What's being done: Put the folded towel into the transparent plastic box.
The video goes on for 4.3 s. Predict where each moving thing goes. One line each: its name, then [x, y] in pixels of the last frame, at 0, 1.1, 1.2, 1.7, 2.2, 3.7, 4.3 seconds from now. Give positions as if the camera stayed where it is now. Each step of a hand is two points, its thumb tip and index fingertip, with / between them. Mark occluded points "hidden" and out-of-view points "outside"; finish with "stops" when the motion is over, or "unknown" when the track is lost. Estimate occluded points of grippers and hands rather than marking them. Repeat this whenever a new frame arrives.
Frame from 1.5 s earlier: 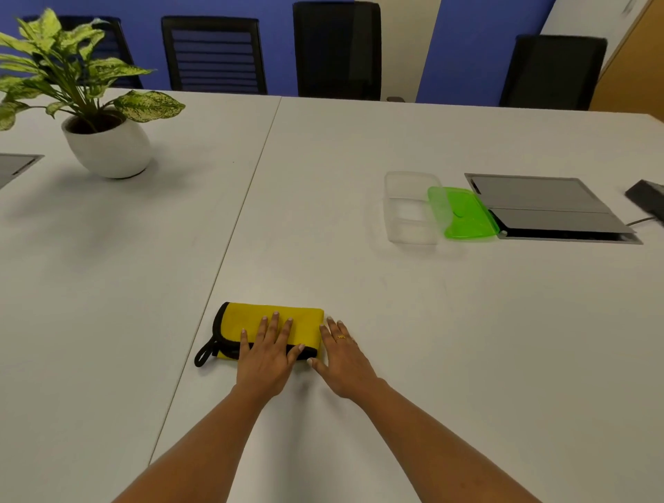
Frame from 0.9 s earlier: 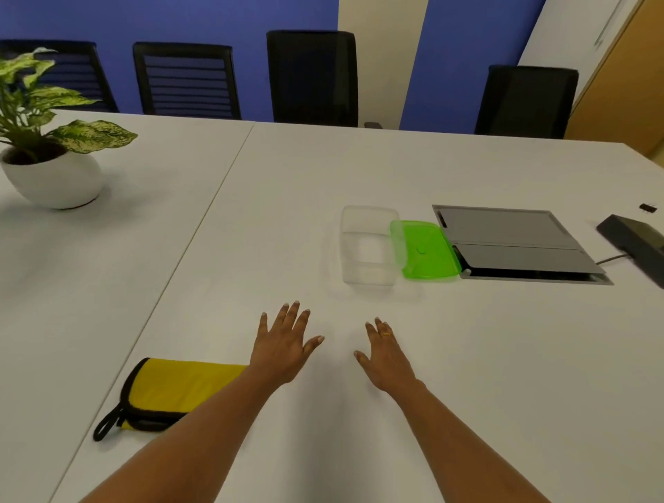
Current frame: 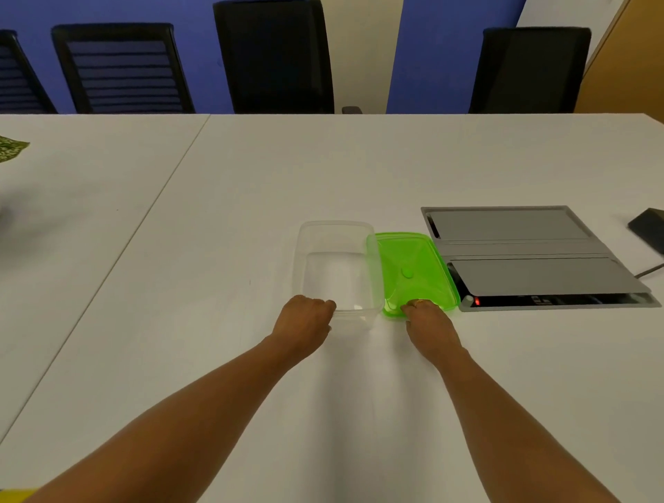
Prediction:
transparent plastic box: [338, 272] [323, 368] [311, 414] outside outside outside outside
green plastic lid: [412, 273] [448, 369] [452, 398] outside outside stops
left hand: [331, 321]/[327, 306] [259, 490]/[266, 479] outside outside outside outside outside
right hand: [414, 315]/[404, 303] [477, 491]/[468, 478] outside outside outside outside outside

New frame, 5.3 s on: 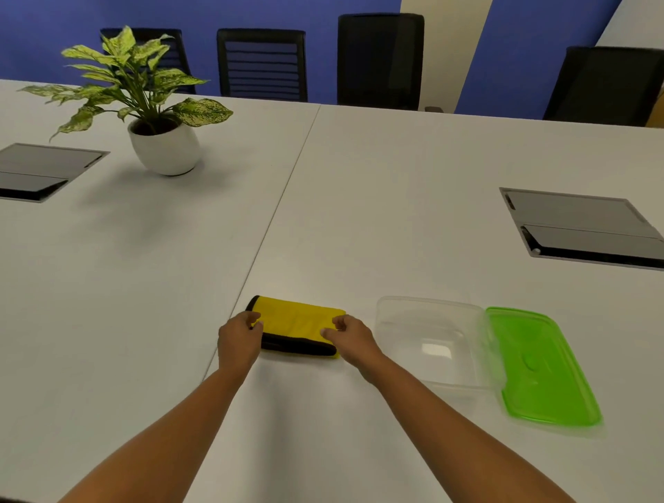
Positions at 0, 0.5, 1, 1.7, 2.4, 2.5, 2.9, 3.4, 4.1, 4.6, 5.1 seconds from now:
folded yellow towel with black trim: [296, 326] [295, 327] [297, 330] [327, 308] [436, 342] [434, 341] [402, 341] [399, 348] [391, 351] stops
left hand: [257, 322]/[255, 314] [258, 318]/[242, 310] [262, 319]/[247, 323] [279, 291]/[274, 297] [395, 326]/[385, 328] [392, 324]/[382, 326] [356, 330]/[356, 337] [362, 340]/[353, 299] [363, 355]/[380, 319] [357, 355]/[380, 321] [383, 352]/[385, 320]
right hand: [323, 328]/[333, 318] [323, 326]/[339, 324] [321, 326]/[338, 326] [367, 301]/[378, 299] [487, 344]/[486, 344] [486, 345]/[485, 344] [452, 348]/[465, 329] [458, 348]/[449, 328] [400, 363]/[405, 328] stops

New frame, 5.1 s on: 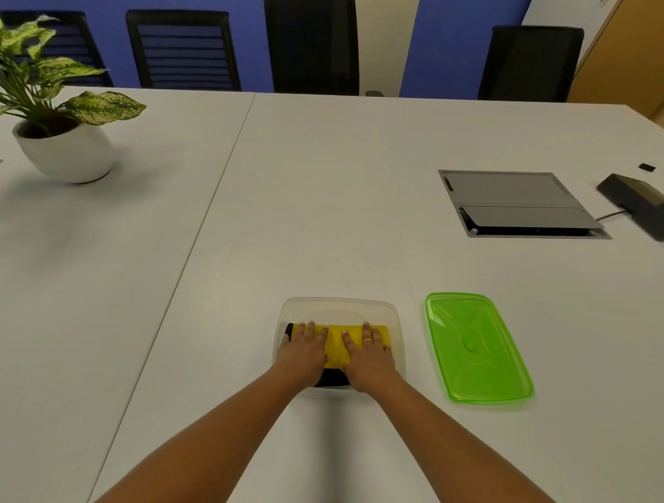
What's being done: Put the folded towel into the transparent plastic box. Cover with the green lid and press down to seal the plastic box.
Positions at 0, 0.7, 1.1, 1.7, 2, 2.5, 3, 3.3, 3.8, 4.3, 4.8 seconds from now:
green plastic lid: [476, 346] [476, 346] [476, 346] [476, 346] [477, 345] [471, 343] [413, 281] [346, 275] [339, 291] [336, 332] [336, 335]
left hand: [324, 356]/[324, 321] [341, 364]/[324, 330] [340, 364]/[326, 325] [316, 341]/[298, 308] [316, 341]/[297, 307] [316, 340]/[295, 308] [301, 326]/[290, 303] [301, 296]/[275, 257] [271, 277]/[279, 270] [274, 319]/[272, 311] [276, 315]/[268, 330]
right hand: [342, 365]/[346, 326] [326, 375]/[343, 329] [329, 377]/[343, 327] [427, 323]/[424, 322] [437, 361]/[445, 355] [435, 367]/[441, 366] [413, 313]/[416, 306] [390, 295]/[383, 285] [402, 285]/[411, 265] [392, 324]/[399, 318] [390, 325]/[400, 319]

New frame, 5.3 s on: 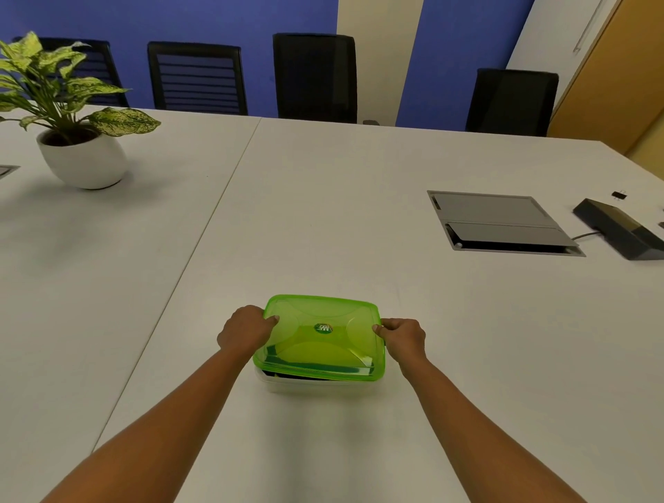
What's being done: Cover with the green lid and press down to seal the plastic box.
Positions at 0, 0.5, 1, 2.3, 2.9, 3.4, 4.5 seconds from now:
transparent plastic box: [320, 357] [320, 357] [320, 357] [322, 354] [322, 353] [321, 351] [311, 339]
left hand: [275, 313]/[262, 316] [267, 323]/[259, 316] [267, 328]/[256, 320] [267, 326]/[255, 318] [265, 327]/[254, 321] [264, 328]/[252, 317] [338, 361]/[353, 324]
right hand: [374, 327]/[382, 323] [372, 327]/[382, 321] [372, 326]/[378, 323] [379, 331]/[379, 359] [373, 328]/[370, 363] [372, 324]/[370, 358] [363, 329]/[370, 356]

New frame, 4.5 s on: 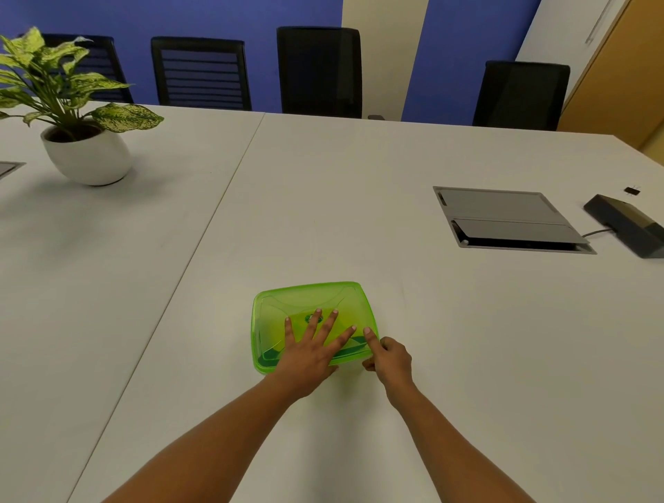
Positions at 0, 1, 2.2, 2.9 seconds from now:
left hand: [341, 360]/[356, 323] [348, 367]/[352, 322] [305, 318]/[291, 285] [298, 306]/[283, 310]
right hand: [367, 327]/[374, 355] [371, 330]/[369, 356] [328, 306]/[350, 278] [316, 304]/[328, 278]

